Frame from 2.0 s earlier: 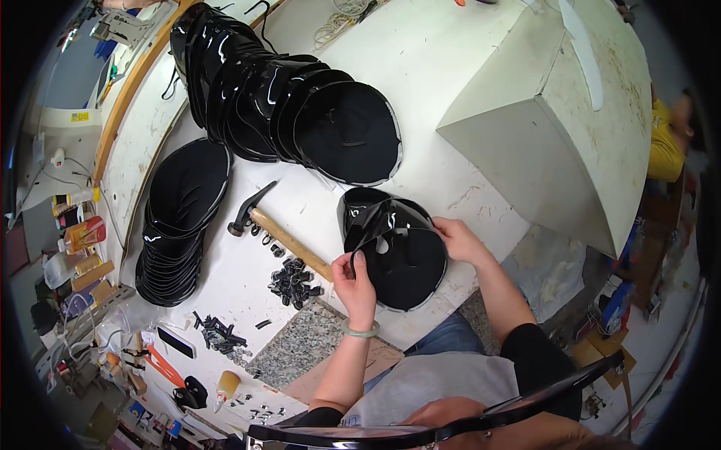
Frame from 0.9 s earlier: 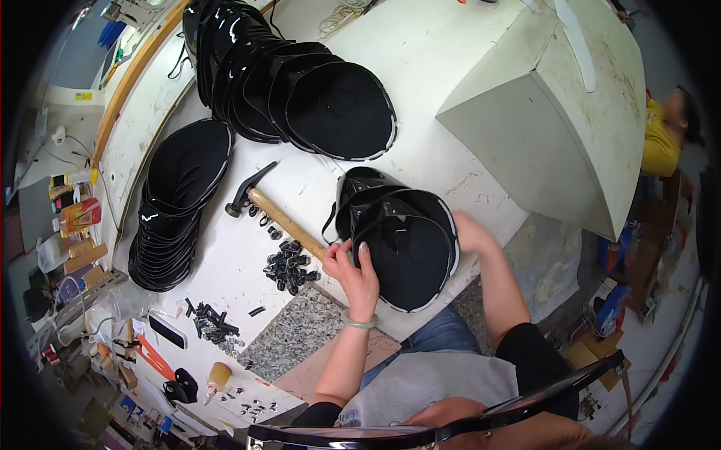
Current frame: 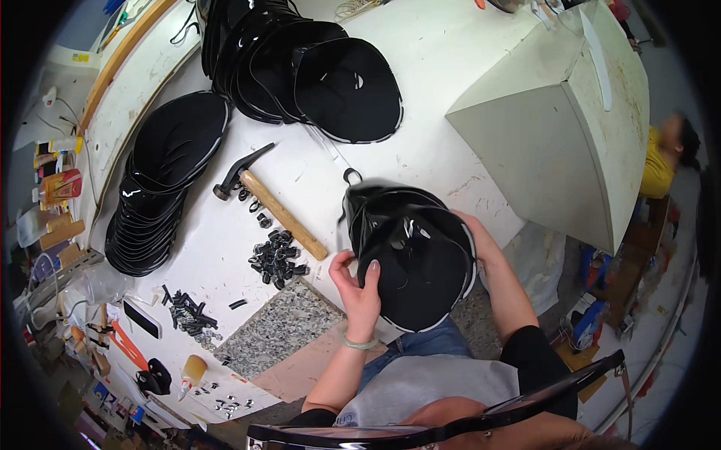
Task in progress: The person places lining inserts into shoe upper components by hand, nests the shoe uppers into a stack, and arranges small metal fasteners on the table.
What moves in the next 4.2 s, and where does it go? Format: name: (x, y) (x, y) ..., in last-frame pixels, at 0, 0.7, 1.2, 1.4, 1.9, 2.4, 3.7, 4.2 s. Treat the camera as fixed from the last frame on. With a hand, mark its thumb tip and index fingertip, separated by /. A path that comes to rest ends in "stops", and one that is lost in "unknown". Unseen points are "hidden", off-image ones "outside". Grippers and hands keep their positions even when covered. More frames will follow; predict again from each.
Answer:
nested stack of glossy black shoe uppers: (410, 259) (405, 244) (412, 265) (401, 250) (399, 245) (397, 273) (397, 245) (442, 298)
glossy black shoe upper: (349, 91) (349, 110) (411, 234) hidden hidden hidden hidden hidden
glossy black shoe upper: hidden hidden (305, 74) (305, 74) (304, 77) (356, 116) hidden hidden
glossy black shoe upper: hidden hidden hidden hidden hidden hidden (356, 103) (401, 163)
left hand: (370, 266)/(347, 252) (383, 265)/(361, 247) (382, 272)/(361, 258) (381, 269)/(356, 260) (378, 271)/(340, 257) (374, 294)/(354, 269) (384, 260)/(342, 246) (399, 305)/(387, 278)
right hand: (443, 234)/(437, 219) (381, 110)/(387, 98) (434, 225)/(422, 213) (444, 182)/(438, 171) (340, 74)/(361, 55) (405, 110)/(398, 87) (399, 102)/(402, 88) (447, 175)/(442, 156)

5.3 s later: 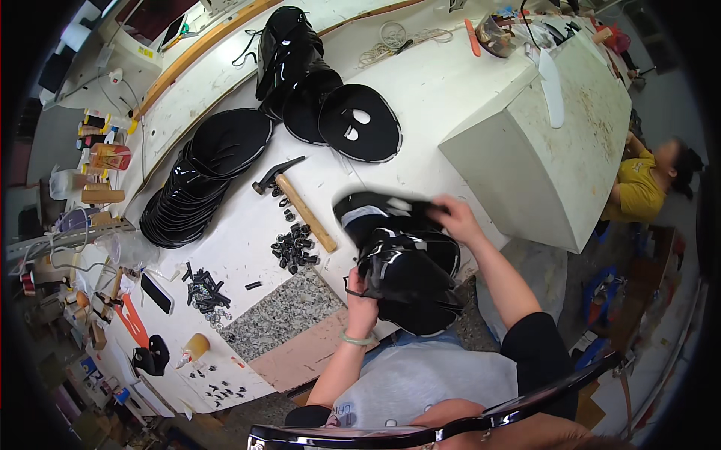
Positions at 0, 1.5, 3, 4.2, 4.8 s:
nested stack of glossy black shoe uppers: (410, 279) (393, 249) (387, 251) (394, 236) (395, 242)
glossy black shoe upper: hidden hidden hidden (310, 108) (381, 174)
left hand: (381, 281)/(371, 266) (371, 261)/(353, 252) (370, 273)/(355, 253) (381, 239)/(355, 215) (372, 251)/(358, 226)
right hand: (432, 214)/(427, 205) (360, 121)/(376, 102) (338, 116)/(345, 106) (310, 96)/(335, 72) (407, 167)/(408, 154)

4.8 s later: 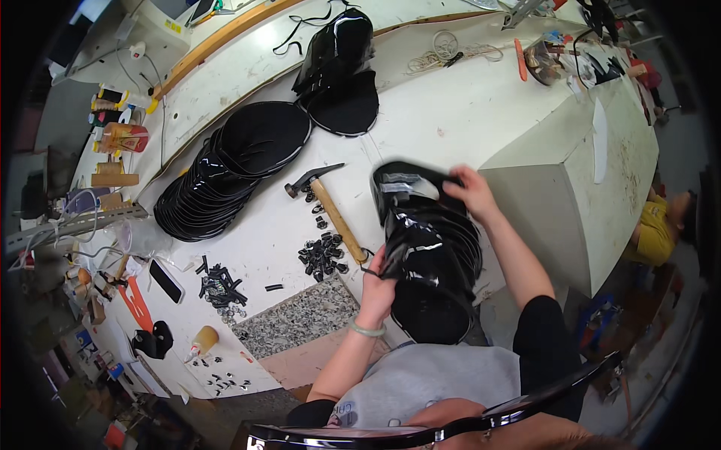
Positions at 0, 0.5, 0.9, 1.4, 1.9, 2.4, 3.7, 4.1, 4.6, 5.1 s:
nested stack of glossy black shoe uppers: (430, 268) (423, 324) stops
nested stack of glossy black shoe uppers: (336, 62) (336, 62) (343, 51) (278, 175) (342, 411) (344, 436) outside outside outside outside
glossy black shoe upper: (345, 107) (345, 107) (343, 113) (336, 233) (388, 377) (450, 301) (428, 346) stops
left hand: (402, 270)/(390, 242) (380, 269)/(370, 252) (339, 85)/(311, 40) (257, 199)/(281, 188) (290, 364)/(310, 358) (278, 402)/(295, 393) (285, 428)/(307, 402) (275, 422)/(298, 393) (271, 428)/(287, 403) (268, 421)/(291, 399)
right hand: (444, 188)/(447, 175) (409, 116)/(417, 100) (363, 96)/(383, 80) (380, 223)/(363, 190) (423, 360)/(405, 346) (475, 294)/(469, 284) (398, 420)/(400, 428) (394, 432)/(379, 432) (378, 433)/(368, 441) (371, 441)/(363, 441)

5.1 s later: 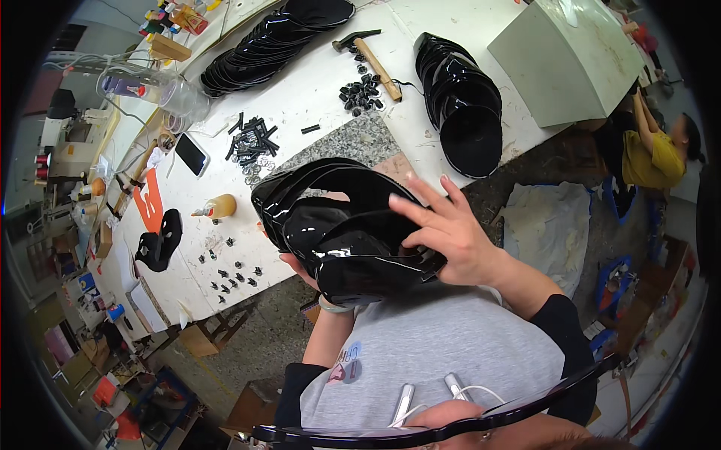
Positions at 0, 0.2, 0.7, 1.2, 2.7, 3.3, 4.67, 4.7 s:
nested stack of glossy black shoe uppers: (344, 231) (345, 236) (337, 255) (370, 236) (429, 208) (430, 185) (441, 163) (443, 169)
left hand: (281, 258)/(317, 219) (277, 272)/(318, 225) (274, 278)/(317, 220) (294, 248)/(329, 214) (360, 192)/(396, 182) (405, 195)/(394, 174) (439, 200)/(423, 164) (443, 203)/(426, 162)
right hand: (424, 258)/(417, 243) (421, 263)/(411, 236) (417, 264)/(394, 242) (417, 232)/(406, 224) (461, 209)/(455, 193) (452, 175)/(461, 149) (437, 140)/(429, 116) (441, 133)/(430, 124)

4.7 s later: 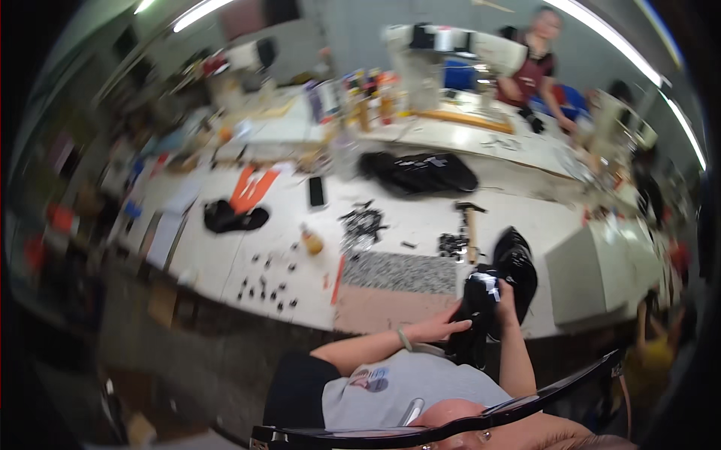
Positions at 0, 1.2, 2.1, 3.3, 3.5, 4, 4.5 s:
nested stack of glossy black shoe uppers: (516, 270) (505, 279) (494, 209) (484, 183) stops
nested stack of glossy black shoe uppers: (478, 309) (495, 325) (515, 228) hidden hidden hidden hidden
black fabric lining insert: (250, 219) (250, 219) (250, 219) (250, 219) (241, 227) (228, 203) (420, 128)
left hand: (470, 325)/(469, 301) (414, 232)/(358, 194) (472, 194)/(470, 197) (233, 248)/(224, 248) (233, 241)/(223, 232) (214, 214)/(214, 206) (386, 109)/(393, 102)
right hand: (486, 288)/(483, 279) (514, 308)/(523, 295) (511, 202)/(508, 191) (510, 300)/(513, 299) (496, 327)/(500, 329) (457, 338)/(463, 338) (458, 325)/(461, 321)

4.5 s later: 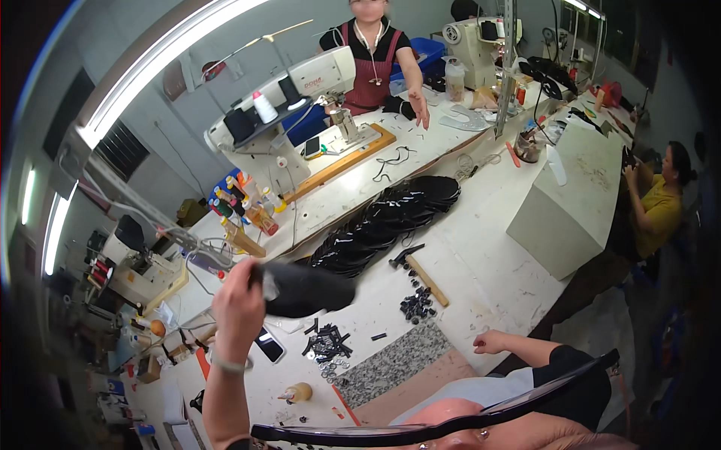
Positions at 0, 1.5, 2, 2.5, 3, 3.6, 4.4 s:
black fabric lining insert: (302, 289) (470, 137) hidden hidden hidden hidden hidden
small black metal fastener: hidden hidden hidden (303, 444) outside outside outside
left hand: (254, 276)/(255, 261) (496, 404)/(500, 394) (502, 372)/(502, 350) outside outside outside outside
right hand: (475, 355)/(475, 347) (496, 343)/(493, 334) (444, 349)/(442, 343) (321, 446)/(312, 440) (263, 438)/(256, 430) (357, 428)/(358, 421) (396, 410)/(399, 405)

